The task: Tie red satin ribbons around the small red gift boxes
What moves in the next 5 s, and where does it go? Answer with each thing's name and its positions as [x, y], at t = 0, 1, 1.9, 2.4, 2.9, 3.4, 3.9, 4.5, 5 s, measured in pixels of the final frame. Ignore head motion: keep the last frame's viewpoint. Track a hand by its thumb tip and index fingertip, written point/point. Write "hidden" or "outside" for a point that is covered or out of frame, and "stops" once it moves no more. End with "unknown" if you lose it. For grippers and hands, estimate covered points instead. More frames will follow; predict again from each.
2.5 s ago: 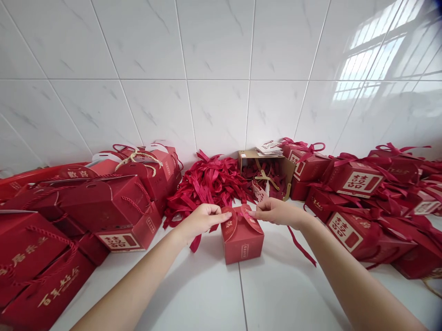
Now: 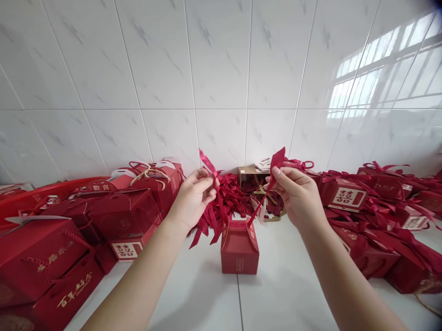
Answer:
small red gift box with double-happiness label: [240, 248] [237, 269] [239, 296] [239, 298] [238, 291] [238, 291] [238, 284] [240, 273] [240, 272]
red satin ribbon: [220, 198] [219, 199] [215, 209] [215, 210] [232, 203] [225, 216] [234, 229] [239, 252] [238, 252]
left hand: [219, 177]/[212, 178] [225, 175]/[227, 174] [220, 178]/[218, 172] [220, 180]/[217, 176] [237, 208]/[221, 194] [223, 199]/[225, 196] [186, 221]/[195, 217] [185, 256]/[194, 256] [226, 252]/[216, 249]
right hand: [274, 170]/[274, 175] [272, 172]/[271, 175] [272, 171]/[271, 175] [267, 172]/[269, 180] [240, 205]/[236, 212] [242, 217]/[225, 214] [285, 218]/[295, 229] [299, 240]/[297, 239] [251, 252]/[262, 263]

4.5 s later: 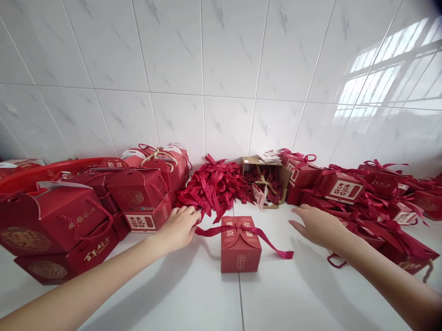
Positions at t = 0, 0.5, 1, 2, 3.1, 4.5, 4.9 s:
red satin ribbon: [239, 229] [239, 227] [238, 230] [246, 218] [232, 219] [236, 222] [236, 222]
left hand: [192, 228]/[199, 229] [229, 227]/[220, 224] [232, 230]/[224, 239] [234, 208]/[231, 211] [234, 208]/[222, 227] [233, 224]/[233, 222] [233, 222]/[232, 219]
right hand: [294, 221]/[293, 221] [251, 227]/[260, 238] [254, 232]/[271, 238] [250, 220]/[247, 223] [238, 225]/[234, 228] [239, 226]/[234, 227] [238, 222]/[236, 234]

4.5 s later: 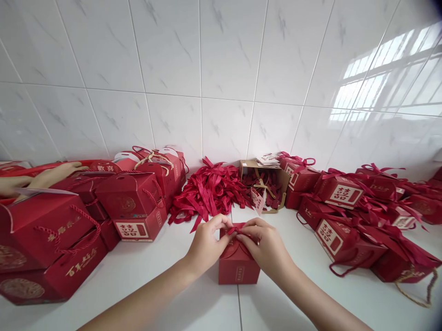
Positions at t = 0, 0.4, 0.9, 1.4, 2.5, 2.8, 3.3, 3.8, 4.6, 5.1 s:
red satin ribbon: [235, 230] [235, 230] [241, 232] [237, 244] [230, 253] [233, 253] [234, 250] [234, 243] [239, 246] [239, 244]
left hand: [232, 233]/[232, 230] [231, 230]/[231, 228] [237, 232]/[239, 233] [233, 240]/[237, 240] [220, 232]/[222, 236] [226, 248]/[227, 246] [230, 237]/[221, 246] [238, 234]/[234, 239] [241, 240]/[235, 247] [243, 246]/[239, 242]
right hand: [239, 235]/[233, 236] [237, 231]/[235, 244] [244, 222]/[239, 239] [250, 253]/[250, 243] [239, 260]/[222, 262] [241, 255]/[222, 262] [243, 254]/[226, 262] [247, 239]/[246, 237] [254, 233]/[263, 231] [253, 234]/[251, 227]

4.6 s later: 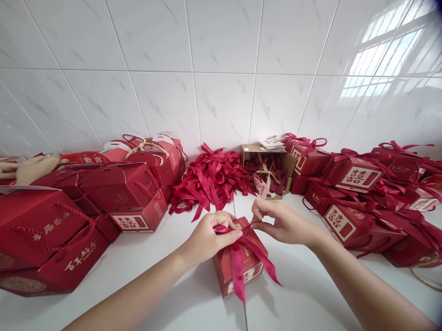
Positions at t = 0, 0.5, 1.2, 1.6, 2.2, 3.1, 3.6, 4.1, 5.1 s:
small red gift box with double-happiness label: [238, 260] [239, 260] [237, 260] [236, 262] [237, 261] [241, 265] [241, 269] [240, 279] [241, 279]
red satin ribbon: [240, 238] [240, 236] [241, 238] [242, 239] [242, 239] [243, 240] [242, 250] [234, 258] [234, 260]
left hand: [242, 232]/[235, 239] [244, 239]/[240, 234] [243, 238]/[239, 234] [243, 236]/[239, 236] [243, 236]/[238, 237] [242, 238]/[238, 237] [240, 252]/[224, 244] [231, 210]/[232, 238] [228, 208]/[233, 228]
right hand: [257, 225]/[267, 222] [256, 226]/[253, 218] [250, 236]/[264, 241] [252, 242]/[269, 243] [251, 236]/[270, 239] [258, 239]/[280, 235] [264, 248]/[286, 243] [234, 257]/[237, 256] [236, 261]/[243, 260]

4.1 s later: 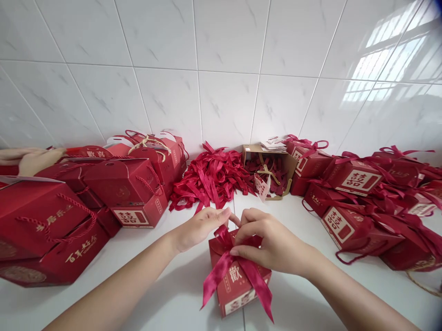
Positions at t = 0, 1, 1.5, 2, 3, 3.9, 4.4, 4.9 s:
small red gift box with double-happiness label: [239, 275] [240, 276] [278, 214] hidden hidden hidden hidden hidden
red satin ribbon: [233, 255] [234, 257] [276, 185] hidden hidden hidden hidden hidden
small red gift box with cord handles: [122, 183] [122, 183] [122, 183] [122, 183] [122, 183] [180, 215] [213, 234] [216, 240]
left hand: [232, 208]/[232, 236] [228, 206]/[233, 225] [226, 216]/[227, 217] [225, 217]/[227, 218] [211, 198]/[208, 205] unknown
right hand: [233, 254]/[236, 253] [235, 258]/[243, 257] [281, 184]/[285, 190] [399, 51]/[402, 60] [212, 217]/[209, 213] [224, 208]/[222, 211] unknown

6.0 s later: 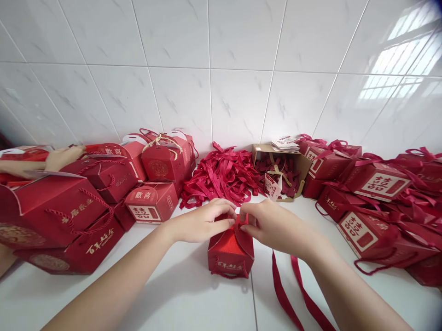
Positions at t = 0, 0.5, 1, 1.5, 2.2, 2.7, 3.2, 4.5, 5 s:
red satin ribbon: [297, 274] [298, 272] [269, 292] [264, 271] [260, 252] [261, 252] [266, 255] [262, 215] [287, 252]
left hand: [236, 222]/[240, 223] [234, 228]/[237, 229] [228, 205]/[227, 202] [223, 230]/[216, 222] [218, 216]/[218, 219] [220, 219]/[223, 210] [224, 216]/[224, 218] [230, 215]/[216, 218] [229, 217]/[212, 219]
right hand: [250, 225]/[248, 229] [248, 225]/[245, 226] [237, 207]/[240, 212] unknown

